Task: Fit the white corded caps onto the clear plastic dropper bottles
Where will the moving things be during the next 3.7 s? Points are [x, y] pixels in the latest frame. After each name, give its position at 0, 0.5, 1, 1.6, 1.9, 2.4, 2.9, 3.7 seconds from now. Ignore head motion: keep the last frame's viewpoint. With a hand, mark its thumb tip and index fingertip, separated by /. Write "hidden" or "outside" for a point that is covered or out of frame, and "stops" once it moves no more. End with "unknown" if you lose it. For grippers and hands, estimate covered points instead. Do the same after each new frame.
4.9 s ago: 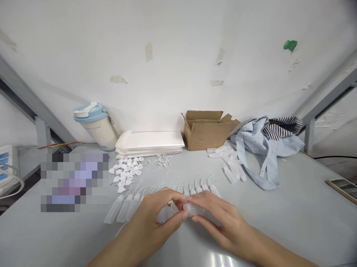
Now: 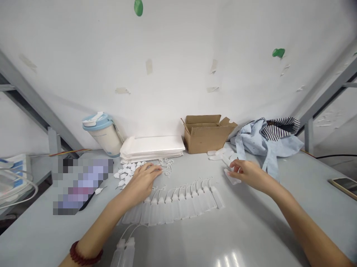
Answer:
clear plastic dropper bottle: [233, 177] [228, 174] [219, 170] [194, 210] [194, 211] [195, 214] [196, 215] [192, 222]
white corded cap: [160, 171] [153, 168] [154, 175] [185, 208] [186, 209] [186, 211] stops
left hand: [150, 179]/[164, 175] [150, 172]/[157, 169] [155, 176]/[155, 175] [184, 206]/[188, 210] [185, 206]/[190, 211] [185, 207]/[191, 217] [185, 209]/[188, 215] [188, 216]/[188, 220]
right hand: [228, 171]/[230, 170] [227, 178]/[224, 172] [218, 172]/[216, 167] [193, 220]/[187, 203] [194, 222]/[186, 204] [195, 224]/[186, 208] [195, 224]/[186, 209] [191, 235]/[192, 218]

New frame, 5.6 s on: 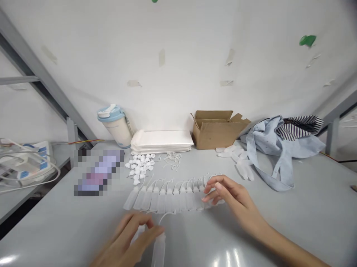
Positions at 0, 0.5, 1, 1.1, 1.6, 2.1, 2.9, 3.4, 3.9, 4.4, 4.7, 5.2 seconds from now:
clear plastic dropper bottle: [242, 171] [242, 171] [242, 171] [242, 171] [242, 171] [243, 171] [240, 176] [208, 192] [200, 202] [202, 204] [203, 203] [205, 200]
white corded cap: hidden hidden hidden hidden hidden [178, 166] [159, 161] [182, 184] [193, 194] [198, 193] [200, 192] [201, 190]
right hand: [215, 181]/[208, 187] [211, 180]/[207, 194] [210, 182]/[205, 195] [211, 182]/[206, 195] [224, 165]/[222, 168] [245, 161]/[242, 160] [246, 178]/[238, 176] [209, 200]/[206, 193] [203, 214]/[195, 198] [203, 216]/[193, 188] [204, 217]/[194, 190] [207, 210]/[197, 188]

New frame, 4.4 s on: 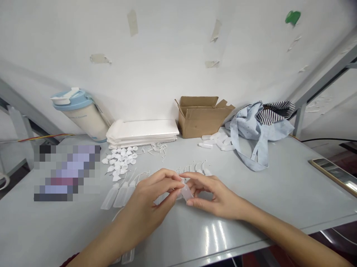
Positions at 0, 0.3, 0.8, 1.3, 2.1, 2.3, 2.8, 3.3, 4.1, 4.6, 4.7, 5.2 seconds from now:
clear plastic dropper bottle: [187, 193] [188, 191] [190, 188] [191, 188] [189, 198] [187, 199] [189, 203] [186, 196] [143, 251] [141, 242] stops
white corded cap: [182, 183] [184, 182] [185, 180] [186, 178] [188, 182] [187, 182] [186, 180] [185, 178] [146, 226] [143, 221] stops
left hand: [176, 189]/[186, 192] [177, 189]/[188, 191] [174, 190]/[188, 186] [174, 196]/[187, 190] [185, 208]/[195, 183] [182, 202]/[194, 186] [184, 202]/[194, 187] [183, 200]/[192, 185] [136, 256]/[148, 230] [136, 250]/[146, 224] [137, 250]/[147, 224] [133, 251]/[147, 227]
right hand: [188, 205]/[177, 178] [188, 205]/[179, 180] [191, 199]/[181, 178] [194, 194]/[184, 175] [195, 195]/[180, 178] [194, 201]/[178, 182] [193, 198]/[178, 189] [190, 204]/[175, 193] [194, 187]/[186, 180] [194, 185]/[187, 179] [194, 185]/[187, 178] [194, 182]/[188, 177]

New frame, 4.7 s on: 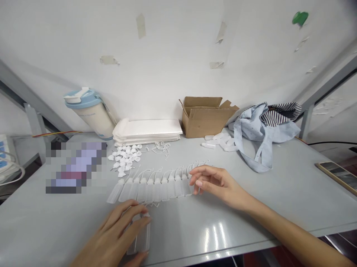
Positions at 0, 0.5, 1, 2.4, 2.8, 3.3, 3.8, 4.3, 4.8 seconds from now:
clear plastic dropper bottle: [209, 145] [209, 145] [209, 145] [206, 148] [203, 149] [201, 152] [194, 165] [194, 165] [193, 173]
white corded cap: hidden hidden hidden [151, 149] [149, 148] [151, 145] [179, 165] [183, 166] [184, 168]
left hand: [140, 244]/[150, 219] [137, 244]/[150, 222] [138, 155]/[142, 154] [139, 161]/[152, 150] [138, 160]/[151, 148] [140, 154]/[152, 145] [165, 171]/[182, 165] [173, 177]/[188, 167] [175, 180]/[188, 169]
right hand: [197, 182]/[190, 176] [197, 180]/[191, 175] [214, 151]/[211, 149] [211, 154]/[205, 153] [212, 153]/[205, 154] [212, 158]/[203, 158] [204, 168]/[198, 163] [202, 169]/[198, 165] [195, 180]/[195, 173]

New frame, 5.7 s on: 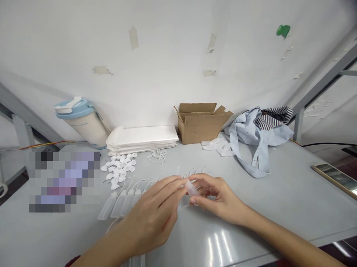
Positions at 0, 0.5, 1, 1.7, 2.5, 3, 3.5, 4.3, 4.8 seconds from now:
clear plastic dropper bottle: [192, 191] [192, 193] [192, 197] [193, 199] [191, 206] [186, 228] [174, 241] [153, 264] [149, 254]
white corded cap: [187, 182] [188, 185] [188, 188] [188, 187] [187, 194] [182, 214] [172, 225] [154, 244] [150, 232]
left hand: [171, 202]/[191, 189] [172, 206]/[191, 193] [172, 210]/[192, 197] [175, 205]/[189, 193] [180, 209]/[189, 197] [183, 234]/[180, 217] unknown
right hand: [191, 200]/[186, 182] [190, 201]/[190, 187] [190, 205]/[188, 189] [191, 206]/[190, 189] [189, 215]/[192, 194] [183, 238]/[190, 214] [196, 196]/[198, 192] [194, 191]/[197, 190] [192, 192]/[194, 193]

